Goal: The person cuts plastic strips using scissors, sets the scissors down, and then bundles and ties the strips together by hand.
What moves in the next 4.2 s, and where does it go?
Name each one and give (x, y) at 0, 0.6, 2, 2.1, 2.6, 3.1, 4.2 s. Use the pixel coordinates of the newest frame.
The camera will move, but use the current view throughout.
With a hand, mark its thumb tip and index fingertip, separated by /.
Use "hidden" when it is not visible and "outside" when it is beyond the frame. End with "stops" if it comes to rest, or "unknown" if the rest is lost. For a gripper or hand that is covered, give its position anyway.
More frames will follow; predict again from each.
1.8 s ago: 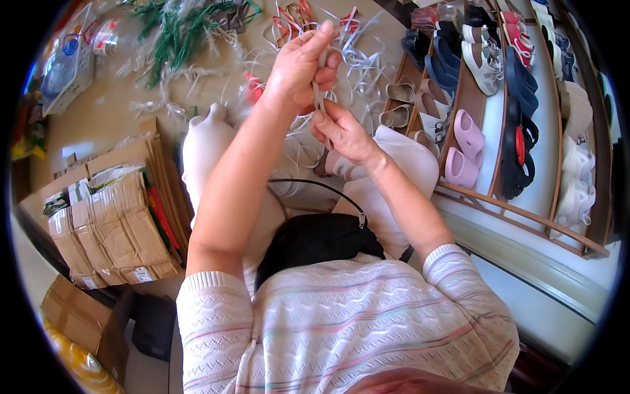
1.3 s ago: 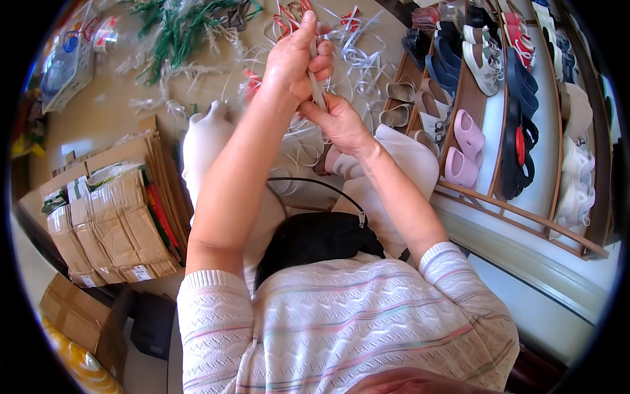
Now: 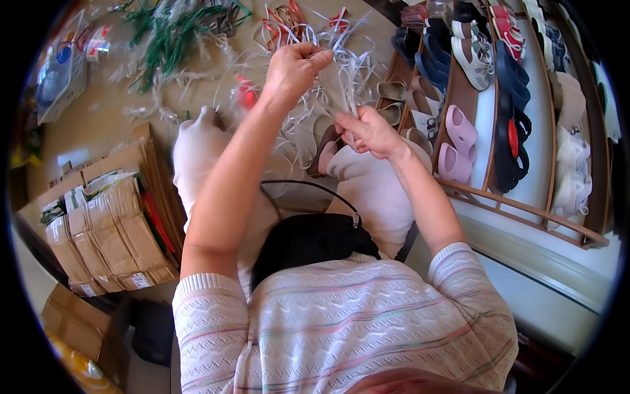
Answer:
bundle of white plastic strips: (345, 89) (334, 92) hidden hidden hidden (347, 33) (316, 67)
left hand: (334, 54)/(326, 63) (353, 76)/(333, 44) (268, 48)/(263, 44) (215, 21)/(215, 14) (319, 30)/(311, 17) (335, 95)/(328, 90) (342, 65)/(312, 36)
right hand: (341, 113)/(345, 133) (318, 99)/(323, 122) outside (553, 13)/(552, 13) (399, 37)/(393, 49) (342, 46)/(345, 55) (324, 87)/(320, 114)

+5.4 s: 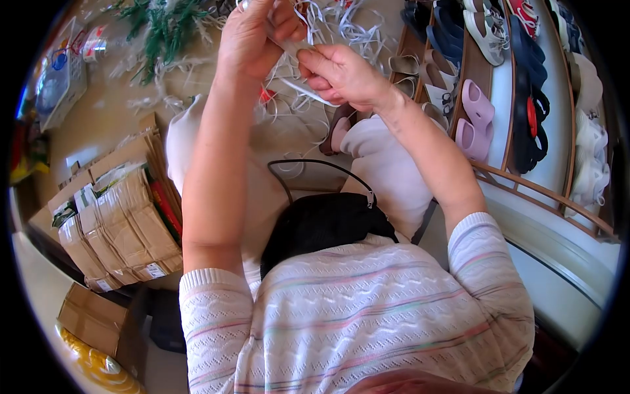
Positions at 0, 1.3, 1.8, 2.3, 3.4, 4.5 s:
bundle of white plastic strips: (292, 45) (346, 80) (343, 80) (354, 45) (322, 47) (355, 97)
left hand: outside (318, 52)/(313, 46) (354, 89)/(350, 43) (348, 62)/(350, 80) (354, 52)/(348, 54) (369, 133)/(356, 121)
right hand: (301, 54)/(305, 77) (365, 85)/(365, 113) (352, 95)/(358, 106) (363, 60)/(361, 78) (322, 85)/(320, 85) (359, 56)/(361, 58)

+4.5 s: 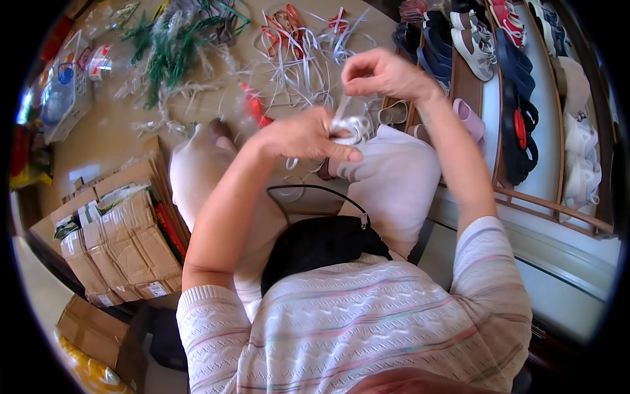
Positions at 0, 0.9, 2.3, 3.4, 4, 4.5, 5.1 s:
bundle of white plastic strips: (345, 129) (262, 59) (304, 109) (342, 116) (294, 68) (302, 57) (286, 48)
left hand: (358, 161)/(347, 150) (269, 80)/(265, 76) (308, 117)/(307, 113) (335, 124)/(338, 113) (283, 82)/(278, 71) (302, 69)/(307, 76) (282, 61)/(284, 65)
right hand: (347, 91)/(349, 92) (350, 169)/(338, 160) (342, 81)/(340, 79) (365, 84)/(362, 76) (312, 113)/(306, 130) (327, 135)/(315, 125) (386, 36)/(368, 42)

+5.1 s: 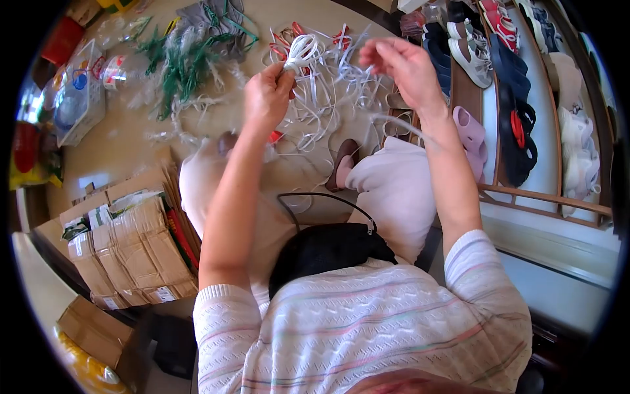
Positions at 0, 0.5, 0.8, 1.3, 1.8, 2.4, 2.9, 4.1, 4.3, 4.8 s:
bundle of white plastic strips: (294, 61) (271, 53) (307, 57) (283, 54) (269, 47) (282, 47) (297, 56) (301, 77) (306, 74) (312, 74)
left hand: (291, 73)/(293, 77) (273, 62)/(281, 71) (304, 69)/(306, 76) (284, 65)/(284, 62) (275, 54)/(281, 51) (288, 54)/(292, 49) (298, 71)/(307, 72) (292, 87)/(291, 94) (296, 76)/(300, 89) (303, 78)/(306, 90)
right hand: (381, 47)/(366, 54) (401, 87)/(396, 89) (379, 45)/(364, 41) (307, 86)/(298, 95) (282, 83)/(274, 71) (284, 77)/(288, 86) (298, 78)/(300, 87) (347, 90)/(342, 90) (354, 110)/(350, 122) (369, 118)/(362, 129)

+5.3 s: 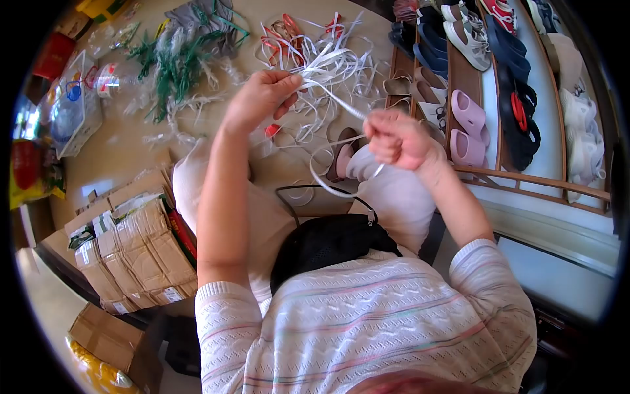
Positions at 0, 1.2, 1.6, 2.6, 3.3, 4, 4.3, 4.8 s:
bundle of white plastic strips: (310, 72) (310, 96) (333, 110) (315, 96) (305, 72) (325, 105) (315, 82) (329, 131)
left hand: (302, 78)/(303, 93) (301, 100)/(293, 109) (313, 106)/(315, 123) (299, 97)/(296, 103) (293, 82)/(295, 89) (310, 107)/(315, 110) (297, 90)/(297, 86) (317, 126)/(312, 131)
right hand: (378, 117)/(374, 136) (327, 114)/(331, 117) (347, 118)/(345, 122) (348, 107)/(349, 105) (339, 113)/(334, 124) (352, 62)/(352, 69) (356, 67)/(351, 81) (345, 92)/(355, 94)

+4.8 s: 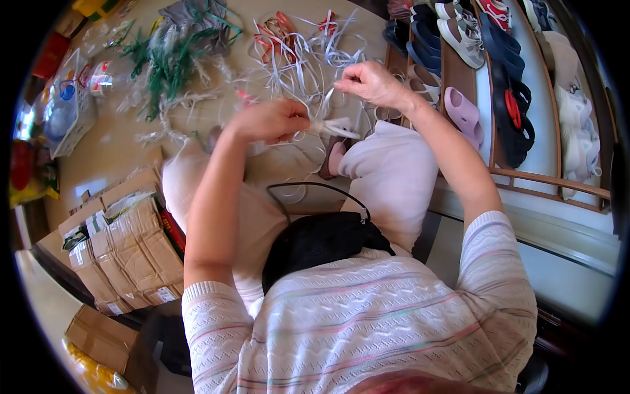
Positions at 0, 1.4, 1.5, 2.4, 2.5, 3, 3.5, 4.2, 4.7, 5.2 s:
bundle of white plastic strips: (321, 127) (326, 126) (312, 105) (328, 124) (326, 121) (313, 130) (316, 108) (292, 65) (284, 66) (285, 68)
left hand: (308, 122)/(303, 127) (314, 126)/(309, 128) (304, 108)/(296, 111) (315, 125)/(316, 119) (313, 123)/(312, 118) (322, 115)/(329, 119) (300, 92)/(328, 91) (287, 60)/(306, 76) (273, 53)/(291, 80) (274, 54)/(294, 77)
right hand: (337, 87)/(347, 90) (329, 102)/(338, 109) (310, 99)/(322, 107) (330, 103)/(325, 105) (326, 104)/(319, 104) (331, 122)/(322, 121) (336, 88)/(332, 87) (315, 47)/(312, 50) (300, 85)/(297, 87) (300, 74)/(302, 78)

